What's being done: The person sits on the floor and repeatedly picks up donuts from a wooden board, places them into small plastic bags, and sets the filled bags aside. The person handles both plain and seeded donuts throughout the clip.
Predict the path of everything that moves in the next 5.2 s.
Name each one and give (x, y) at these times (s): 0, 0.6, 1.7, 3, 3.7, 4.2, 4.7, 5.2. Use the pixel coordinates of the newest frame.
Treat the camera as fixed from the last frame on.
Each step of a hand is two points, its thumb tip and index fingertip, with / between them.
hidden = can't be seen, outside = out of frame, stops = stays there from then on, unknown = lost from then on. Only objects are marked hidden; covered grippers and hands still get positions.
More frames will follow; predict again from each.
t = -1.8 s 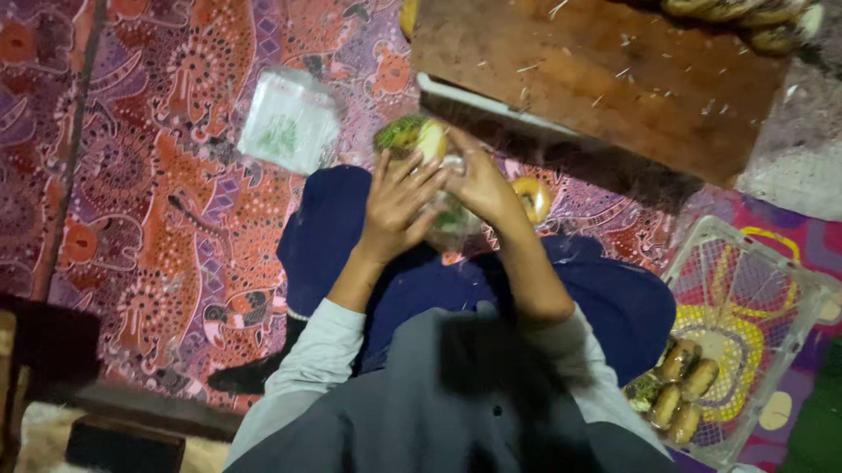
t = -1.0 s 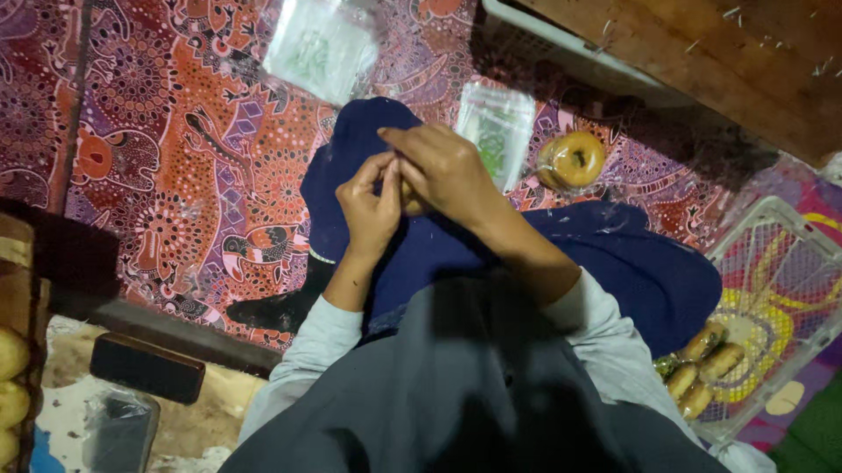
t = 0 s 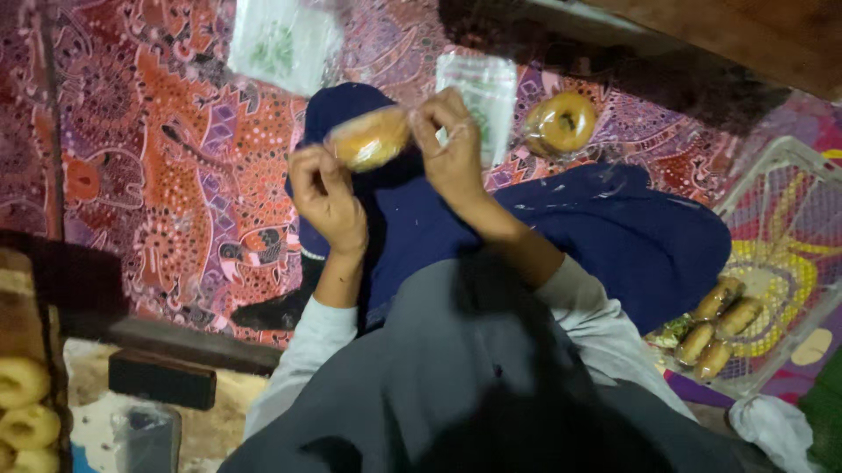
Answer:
topped donut in clear bag: (368, 141) (554, 116) (800, 244) (788, 272) stops
golden donut in clear bag: (563, 124) hidden (770, 250) (761, 265) stops
clear plastic bag with green logo: hidden hidden hidden (560, 73) outside outside outside outside
left hand: (330, 159)/(339, 172) (505, 116)/(496, 107) (516, 114)/(509, 105) (546, 87)/(554, 79) outside outside outside (565, 66)/(566, 36)
right hand: (416, 124)/(423, 135) (557, 115)/(549, 111) (770, 246)/(804, 246) (568, 81)/(579, 26) (560, 19)/outside outside outside (558, 7)/outside

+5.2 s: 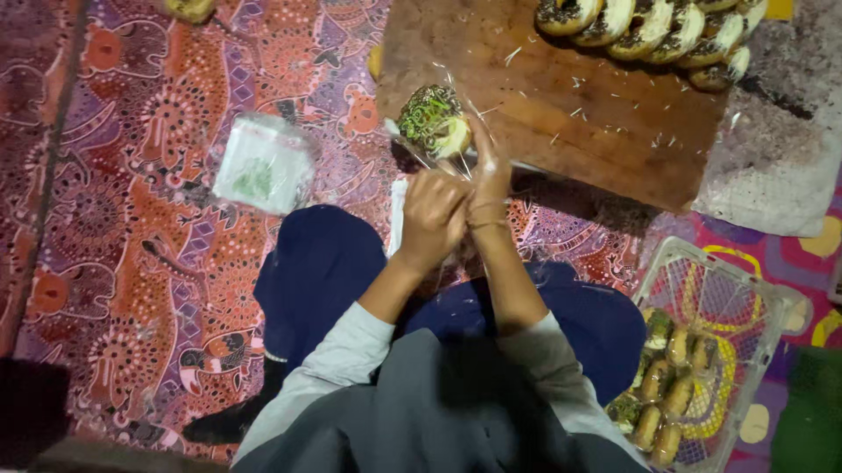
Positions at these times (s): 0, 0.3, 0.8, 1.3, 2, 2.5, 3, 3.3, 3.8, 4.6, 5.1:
chocolate and cheese donut: (435, 122) (358, 231) (320, 297) (329, 283) (336, 281) (317, 240) (465, 227) hidden hidden (490, 240) (490, 240)
chocolate and cheese donut: (568, 11) hidden hidden hidden hidden hidden hidden hidden hidden hidden (557, 40)
clear plastic bag with green logo: (432, 125) (364, 236) (320, 297) (329, 283) (336, 281) (317, 240) (465, 227) hidden hidden (490, 240) (490, 240)
clear plastic bag with green logo: hidden hidden hidden hidden hidden hidden hidden hidden (429, 197) (431, 123) (416, 102)
left hand: (468, 195)/(465, 175) (358, 245)/(360, 233) (313, 260)/(317, 251) (319, 260)/(322, 249) (287, 264)/(310, 248) (293, 266)/(299, 278) (423, 221)/(420, 213) (426, 224)/(428, 220) (434, 196)/(422, 173) (431, 114)/(427, 93) (380, 92)/(398, 84)
right hand: (463, 151)/(473, 111) (385, 240)/(383, 212) (318, 263)/(303, 247) (349, 267)/(339, 250) (365, 263)/(357, 247) (360, 231)/(367, 237) (475, 213)/(479, 208) (477, 211)/(490, 196) (447, 189)/(448, 180) (480, 161)/(480, 161) (548, 64)/(580, 19)

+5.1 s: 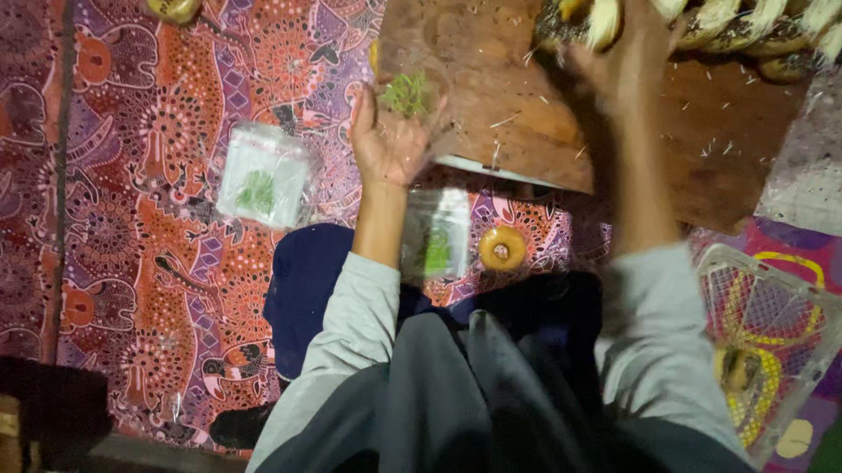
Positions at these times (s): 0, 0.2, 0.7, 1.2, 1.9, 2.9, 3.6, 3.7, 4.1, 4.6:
chocolate and cheese donut: (579, 22) (525, 149) (459, 143) (457, 156) (317, 322) (320, 302) (328, 305) (325, 303) (336, 296) (294, 268)
clear plastic bag with green logo: (407, 100) (397, 93) (454, 111) (454, 160) (316, 320) (320, 296) (328, 299) (324, 300) (336, 296) (294, 268)
left hand: (364, 91)/(385, 79) (352, 97)/(382, 69) (443, 155)/(458, 120) (482, 264)/(472, 229) (288, 299)/(295, 287) (281, 302)/(288, 292) (275, 303)/(285, 291) (260, 309)/(269, 299) (262, 319)/(261, 293) (274, 309)/(279, 316)
right hand: (568, 46)/outside (523, 184)/(558, 114) (465, 182)/(507, 134) (464, 189)/(496, 137) (298, 314)/(291, 302) (397, 209)/(400, 199) (366, 240)/(374, 183) (391, 206)/(412, 150) (339, 291)/(333, 260) (345, 255)/(353, 262)

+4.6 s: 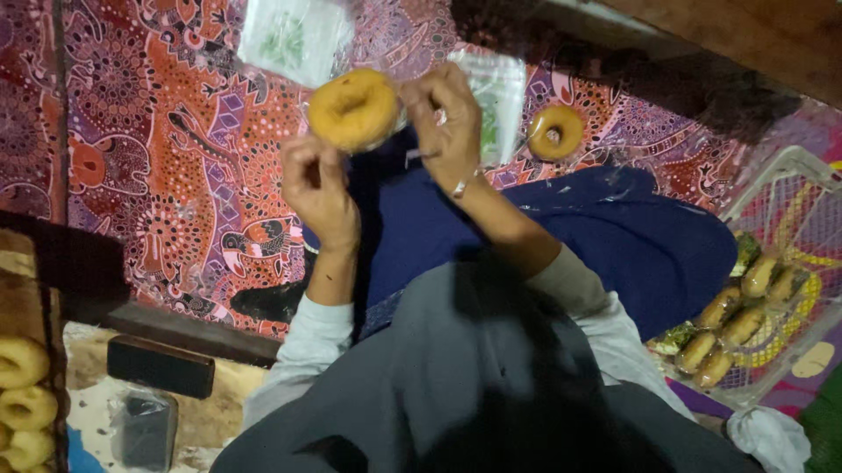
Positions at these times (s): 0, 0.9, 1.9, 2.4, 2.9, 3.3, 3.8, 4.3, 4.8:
chocolate and cheese donut: (354, 110) (548, 138) (559, 137) (568, 137) stops
chocolate and cheese donut: hidden hidden hidden hidden outside outside (609, 4) outside (427, 137)
clear plastic bag with green logo: (354, 110) (548, 138) (559, 137) (568, 137) stops
clear plastic bag with green logo: hidden hidden (516, 78) outside outside outside outside outside (433, 137)
left hand: (330, 152)/(334, 163) (469, 113)/(472, 109) (469, 48)/(468, 16) outside outside outside outside (587, 99)/(575, 54) (399, 140)/(408, 130)
right hand: (415, 99)/(419, 113) (556, 110)/(589, 89) (525, 82)/(530, 43) (577, 33)/(578, 13) outside (557, 24)/outside (572, 68)/outside (570, 30)/outside (442, 136)/(444, 109)

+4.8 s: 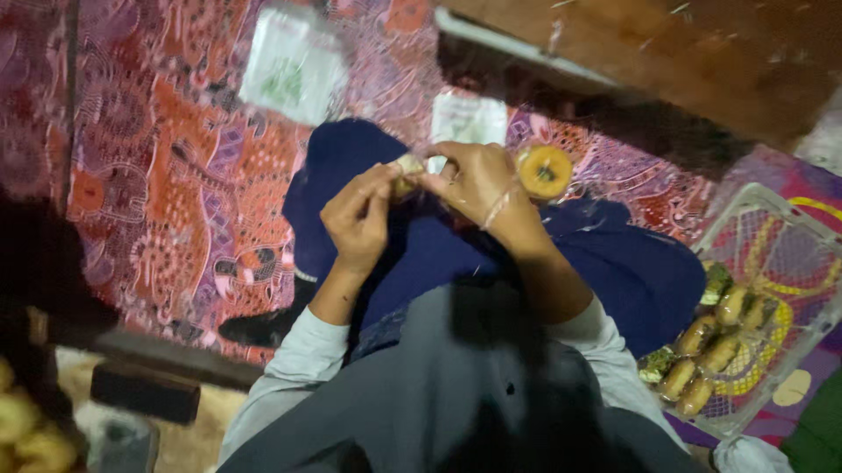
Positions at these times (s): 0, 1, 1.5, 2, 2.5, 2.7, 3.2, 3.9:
chocolate and cheese donut: hidden hidden hidden hidden (539, 192) (536, 179) (665, 219) (741, 240)
chocolate and cheese donut: (545, 172) (545, 172) (545, 172) (545, 172) (545, 184) (541, 172) (673, 215) (770, 255)
chocolate and cheese donut: (405, 177) (364, 201) (362, 189) (396, 197) (553, 169) (546, 164) (682, 208) (795, 263)
clear plastic bag with green logo: hidden hidden hidden hidden (539, 192) (536, 179) (665, 219) (741, 240)
clear plastic bag with green logo: (545, 172) (545, 172) (545, 172) (545, 172) (545, 184) (541, 172) (673, 215) (770, 255)
clear plastic bag with green logo: (410, 177) (364, 199) (362, 189) (394, 196) (553, 169) (546, 164) (682, 208) (795, 263)
left hand: (385, 181)/(393, 173) (347, 189)/(334, 166) (328, 192)/(336, 195) (368, 212)/(364, 226) (523, 164)/(501, 158) (519, 165)/(496, 157) (596, 185)/(592, 170) (462, 154)/(465, 149)
right hand: (424, 178)/(426, 155) (395, 209)/(391, 177) (401, 163)/(395, 168) (427, 203)/(434, 203) (553, 170)/(569, 164) (549, 157)/(566, 147) (666, 230)/(666, 211) (647, 182)/(654, 172)

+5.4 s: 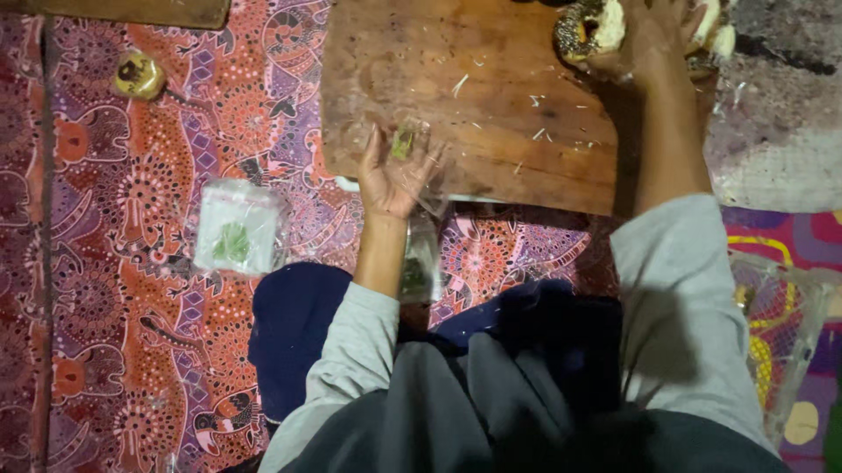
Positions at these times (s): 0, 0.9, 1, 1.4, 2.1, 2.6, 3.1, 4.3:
chocolate and cheese donut: (591, 32) (440, 159) (436, 164) (339, 280) (308, 346) (302, 365) (306, 351) (312, 336)
clear plastic bag with green logo: (404, 147) (435, 168) (431, 174) (342, 281) (301, 335) (296, 356) (304, 348) (312, 336)
left hand: (377, 131)/(393, 126) (455, 240)/(395, 200) (449, 243)/(408, 218) (362, 321)/(347, 306) (298, 348)/(284, 325) (269, 338)/(282, 327) (282, 340)/(286, 328) (277, 345)/(286, 355)
right hand: (592, 65)/outside (434, 194)/(473, 147) (439, 198)/(469, 151) (363, 297)/(357, 254) (317, 339)/(313, 290) (300, 350)/(296, 344) (297, 301)/(275, 280) (336, 304)/(351, 309)

